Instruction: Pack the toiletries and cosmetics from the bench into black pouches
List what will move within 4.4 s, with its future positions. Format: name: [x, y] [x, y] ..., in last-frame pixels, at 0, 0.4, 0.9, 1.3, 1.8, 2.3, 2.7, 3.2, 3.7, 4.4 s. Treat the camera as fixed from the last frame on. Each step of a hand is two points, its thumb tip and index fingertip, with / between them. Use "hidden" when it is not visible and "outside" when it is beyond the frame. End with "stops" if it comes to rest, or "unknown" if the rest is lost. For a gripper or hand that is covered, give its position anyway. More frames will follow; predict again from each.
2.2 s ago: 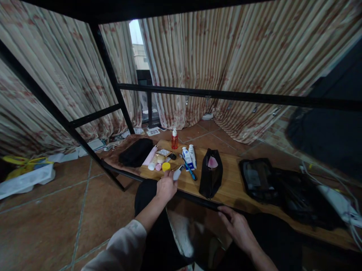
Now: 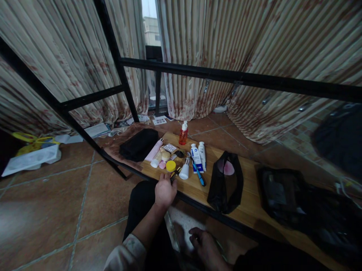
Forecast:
gold and black cosmetic tube: [175, 173] [175, 172] [176, 171] [182, 171] [185, 161] [178, 155] [179, 152] hidden hidden [185, 182]
patterned square makeup palette: [170, 148] [170, 148] [170, 148] [170, 148] [170, 148] [170, 148] [170, 148] [167, 145] [163, 140] [181, 178]
left hand: [175, 180]/[173, 175] [174, 175]/[177, 178] [173, 177]/[176, 172] [178, 178]/[177, 169] [178, 179]/[176, 171] [178, 181]/[178, 173] [178, 181]/[178, 174] [178, 182]/[179, 174] [178, 183]/[180, 174] [175, 177]/[176, 173]
right hand: [191, 236]/[187, 237] [192, 220]/[188, 222] [184, 192]/[184, 184] [182, 169]/[185, 164] [187, 161]/[188, 157] [178, 157]/[176, 153] [180, 153]/[178, 149] [161, 148]/[167, 143] [159, 146]/[163, 140] [183, 165]/[179, 171]

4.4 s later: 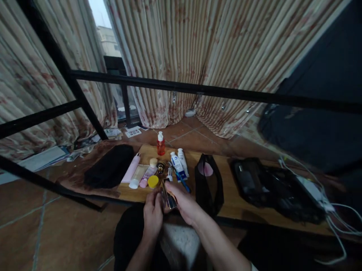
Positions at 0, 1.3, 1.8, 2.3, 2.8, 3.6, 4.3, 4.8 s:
gold and black cosmetic tube: [171, 200] [255, 188] hidden hidden hidden hidden hidden hidden
patterned square makeup palette: [166, 196] [238, 183] hidden hidden hidden [206, 184] stops
black mesh pouch: [209, 184] [214, 184] [217, 184] [215, 182] [214, 184] [213, 183] [212, 182] [210, 181]
left hand: [160, 195]/[161, 189] [216, 182]/[201, 167] [200, 185]/[199, 168] [197, 186]/[195, 167] [196, 187]/[194, 168] [199, 187]/[197, 170] [199, 186]/[200, 176] [203, 183]/[203, 177]
right hand: [165, 182]/[163, 189] [256, 173]/[241, 169] [206, 184]/[204, 178] unknown

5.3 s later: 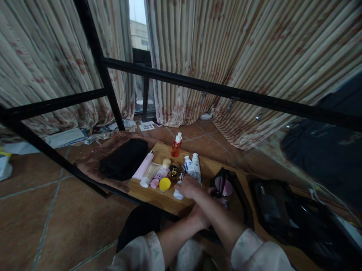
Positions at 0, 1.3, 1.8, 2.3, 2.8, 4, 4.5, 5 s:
white bottle with silver cap: [179, 190] [200, 175] [240, 202] [228, 214] [224, 208] [240, 220] stops
black mesh pouch: [231, 197] [237, 202] [228, 208] [229, 205] [230, 205] [228, 206] [230, 202] [233, 201]
left hand: [222, 203]/[218, 190] [221, 204]/[225, 198] [215, 197]/[214, 183] [213, 194]/[214, 184] [213, 194]/[214, 184] [217, 196]/[218, 183] [212, 192]/[216, 189] [221, 193]/[221, 191]
right hand: [177, 186]/[183, 181] [200, 175]/[199, 168] [239, 205]/[237, 197] [226, 216]/[227, 216] [224, 216]/[221, 214] [241, 207]/[237, 198] [253, 209]/[242, 197] [251, 200]/[245, 195]

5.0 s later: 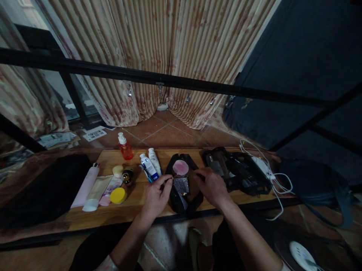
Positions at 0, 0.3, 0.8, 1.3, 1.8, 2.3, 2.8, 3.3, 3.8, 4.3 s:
white bottle with silver cap: [182, 200] hidden hidden hidden hidden hidden hidden hidden [177, 196] [172, 190]
left hand: [171, 182]/[173, 179] [175, 185]/[171, 196] [172, 189]/[174, 194] [171, 188]/[176, 183] [175, 188]/[171, 172] [165, 192]/[165, 170] [166, 196]/[169, 173] [165, 194]/[166, 172] stops
right hand: [197, 176]/[194, 173] [191, 173]/[187, 170] [185, 185]/[181, 184] [179, 197]/[173, 194] [175, 208]/[167, 198] [171, 208]/[166, 203] [170, 208]/[167, 203] [170, 208]/[166, 200] [180, 194]/[176, 194] [176, 198]/[173, 192]

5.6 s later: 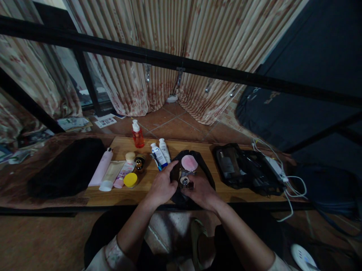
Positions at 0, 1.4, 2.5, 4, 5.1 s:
black mesh pouch: [191, 179] [191, 179] [199, 162] [201, 164] [204, 163]
round pink-topped powder case: [189, 163] [189, 163] [201, 150] [192, 157] [203, 160]
left hand: [173, 182]/[178, 161] [176, 178]/[179, 159] [204, 159]/[203, 149] [197, 165]/[189, 154] [207, 165]/[201, 152]
right hand: [184, 190]/[184, 187] [214, 187]/[208, 183] [213, 158]/[209, 151] [218, 158]/[213, 155] [219, 158]/[214, 156]

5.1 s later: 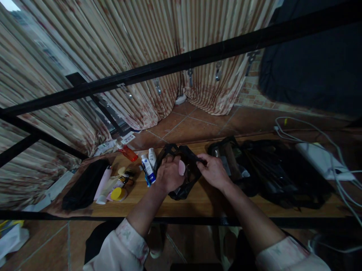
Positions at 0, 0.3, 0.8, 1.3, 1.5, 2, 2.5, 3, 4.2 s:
round pink-topped powder case: [180, 168] [180, 166] [184, 169] [184, 170] [184, 170] [182, 169] [183, 169] [180, 169] [182, 159]
left hand: [186, 174]/[180, 158] [184, 172]/[179, 155] [185, 175]/[182, 158] [183, 175]/[183, 158] [181, 174]/[182, 160] [186, 178]/[179, 157] [187, 176]/[181, 156] [183, 174]/[176, 157] [188, 166]/[179, 155]

